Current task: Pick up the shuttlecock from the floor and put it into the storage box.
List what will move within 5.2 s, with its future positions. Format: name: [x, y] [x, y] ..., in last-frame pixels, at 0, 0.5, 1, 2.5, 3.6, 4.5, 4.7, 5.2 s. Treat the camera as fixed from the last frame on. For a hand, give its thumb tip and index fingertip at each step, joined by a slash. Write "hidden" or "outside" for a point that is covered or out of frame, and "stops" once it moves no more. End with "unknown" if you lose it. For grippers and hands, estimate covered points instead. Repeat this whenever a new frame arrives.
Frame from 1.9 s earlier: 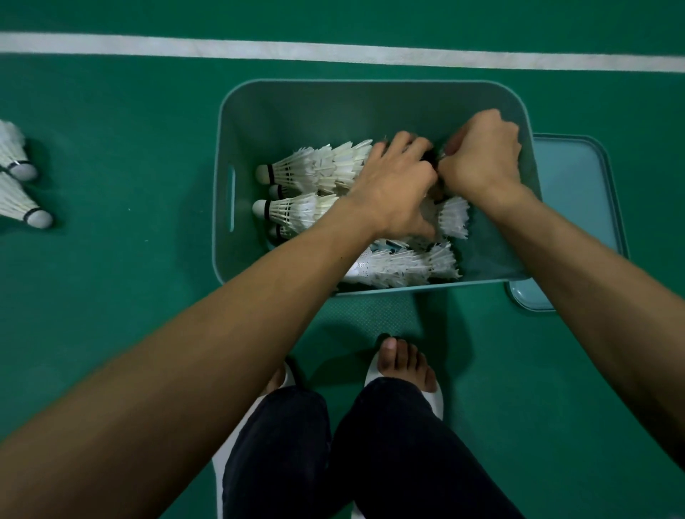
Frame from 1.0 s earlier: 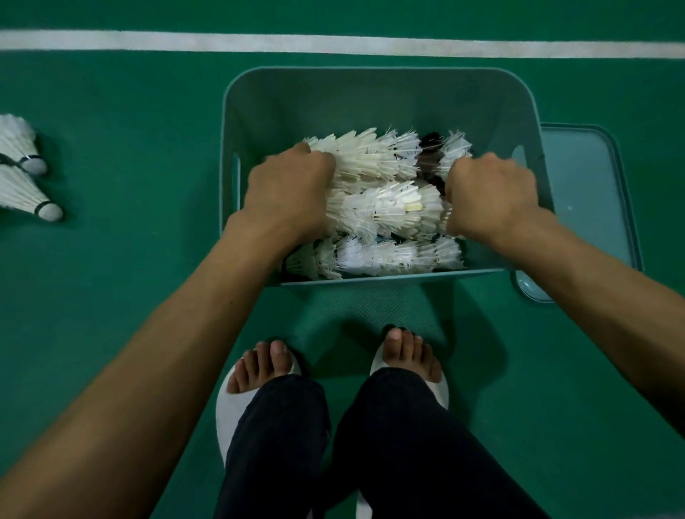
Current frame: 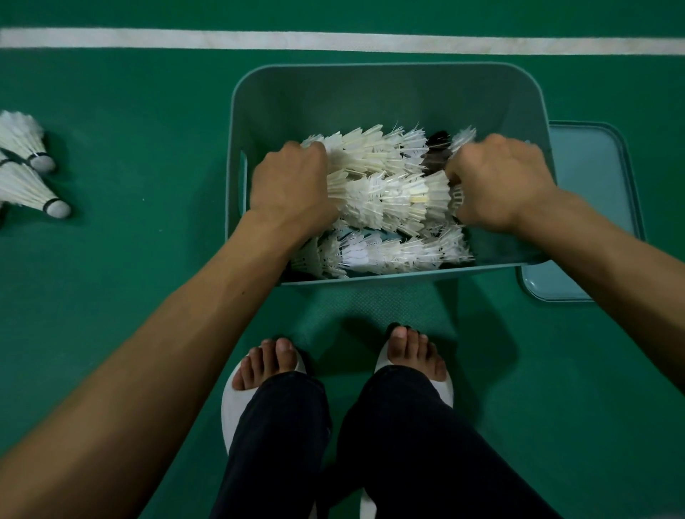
long stack of white shuttlecocks: [380, 200] [383, 201] [367, 207] stops
white feather shuttlecock: [26, 140] [26, 140] [26, 140] outside [374, 65] [278, 77] [274, 78] [280, 78]
white feather shuttlecock: [32, 190] [32, 190] [32, 190] outside [361, 112] [296, 107] stops
white feather shuttlecock: hidden hidden outside outside [425, 128] [339, 114] [325, 116] [330, 123]
white feather shuttlecock: hidden hidden outside outside [451, 180] [309, 245] stops
left hand: [333, 200]/[314, 167] [332, 207]/[311, 173] [307, 172]/[293, 129] [14, 231]/outside [408, 142]/[386, 97] [343, 126]/[289, 91] [331, 130]/[285, 94] [336, 139]/[291, 101]
right hand: [468, 199]/[467, 190] [462, 203]/[464, 186] [377, 137]/[367, 116] outside [448, 164]/[452, 144] [325, 241]/[324, 228] [324, 234]/[319, 228] [322, 246]/[332, 230]

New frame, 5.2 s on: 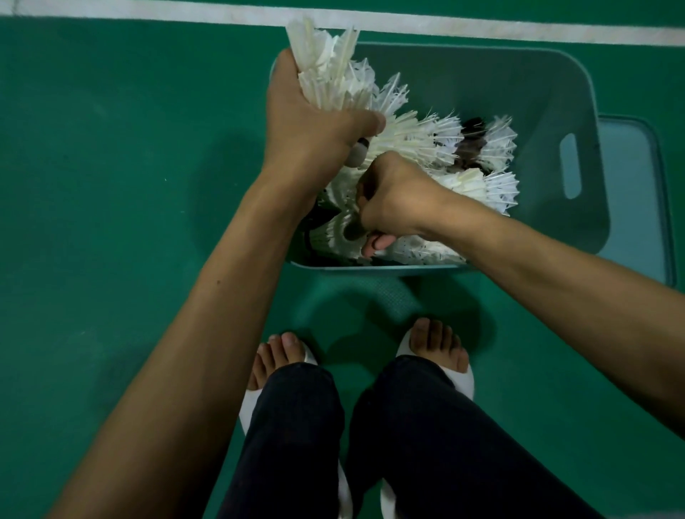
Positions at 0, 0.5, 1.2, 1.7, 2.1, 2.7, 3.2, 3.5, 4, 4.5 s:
white feather shuttlecock: [323, 56] [372, 117] [336, 91] [334, 101] [412, 158] [397, 243] [352, 239] [360, 243] stops
white feather shuttlecock: [334, 92] [361, 150] [337, 123] [331, 132] [370, 191] [330, 108] [345, 106] [349, 124] [397, 198] [366, 234]
white feather shuttlecock: [377, 105] [412, 163] [388, 244] [357, 240] [364, 248] [364, 248] [364, 248] [364, 248] hidden hidden
left hand: [378, 123]/[331, 80] [415, 190]/[403, 168] [381, 154]/[358, 131] [368, 166]/[350, 140] [416, 234]/[407, 202] [391, 133]/[348, 107] [415, 96]/[360, 143] [405, 159]/[358, 151] [397, 262]/[399, 213] [324, 195]/[338, 181]
right hand: [352, 234]/[363, 218] [443, 167]/[437, 152] [401, 229]/[400, 219] [366, 230]/[374, 222] [426, 159]/[429, 139] [408, 225]/[413, 231] [365, 232]/[368, 225] [399, 230]/[384, 233] [397, 193]/[421, 192] [395, 231]/[401, 238]

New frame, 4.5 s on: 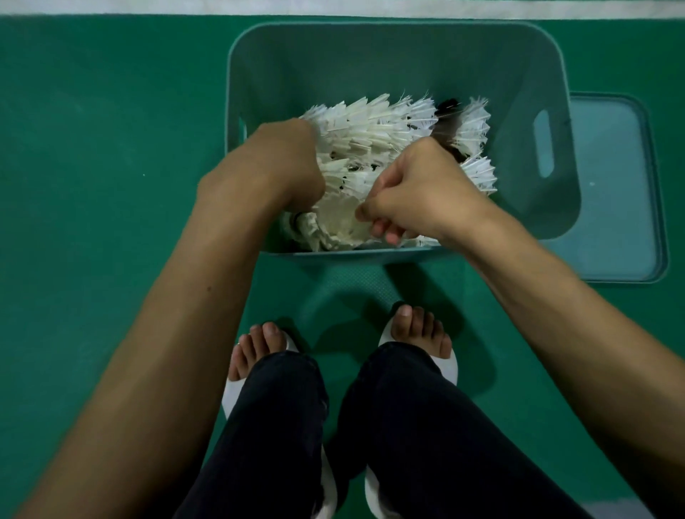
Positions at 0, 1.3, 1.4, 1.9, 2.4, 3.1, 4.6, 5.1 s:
long stack of white shuttlecocks: [369, 177] [379, 191] [378, 193] [378, 170] stops
white feather shuttlecock: [340, 219] [347, 229] [347, 229] [347, 229] [347, 229] [335, 223] [381, 220] [385, 212]
left hand: [294, 181]/[310, 167] [294, 180]/[315, 163] [297, 178]/[313, 160] [300, 155]/[304, 144] [294, 173]/[296, 150] [300, 221]/[302, 230] [323, 240]/[320, 208] [313, 209]/[310, 188]
right hand: [366, 215]/[371, 221] [440, 212]/[431, 170] [437, 217]/[431, 185] [433, 176]/[430, 135] [471, 176]/[462, 152] [362, 209]/[369, 211] [401, 213]/[409, 216] [409, 210]/[410, 205]

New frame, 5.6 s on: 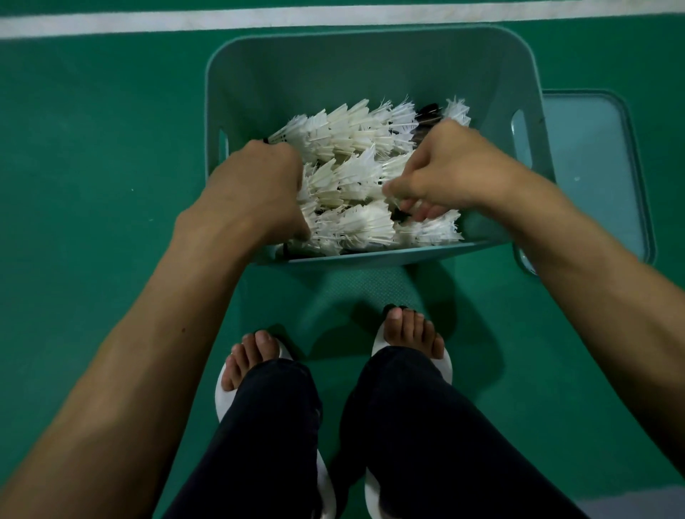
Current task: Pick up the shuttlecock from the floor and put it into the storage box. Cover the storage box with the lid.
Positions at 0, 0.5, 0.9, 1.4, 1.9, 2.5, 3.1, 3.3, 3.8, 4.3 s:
teal plastic lid: [589, 180] [589, 180] [583, 181] [568, 183] outside [432, 121] [379, 141] [379, 142] [371, 148] [373, 150]
left hand: [305, 236]/[293, 195] [603, 178]/[613, 132] [575, 285]/[618, 258] [503, 306]/[541, 251] [605, 303]/[654, 222] [275, 100]/[246, 67] [211, 108]/[215, 103] [211, 112]/[217, 114] [208, 156]/[209, 149] [299, 159]/[250, 87]
right hand: [383, 188]/[400, 198] [672, 88]/[642, 88] [606, 245]/[632, 254] [635, 269]/[664, 267] outside [577, 116]/[584, 113] [529, 105]/[533, 96] [532, 106]/[540, 84] [529, 114]/[514, 112] [461, 128]/[493, 60]

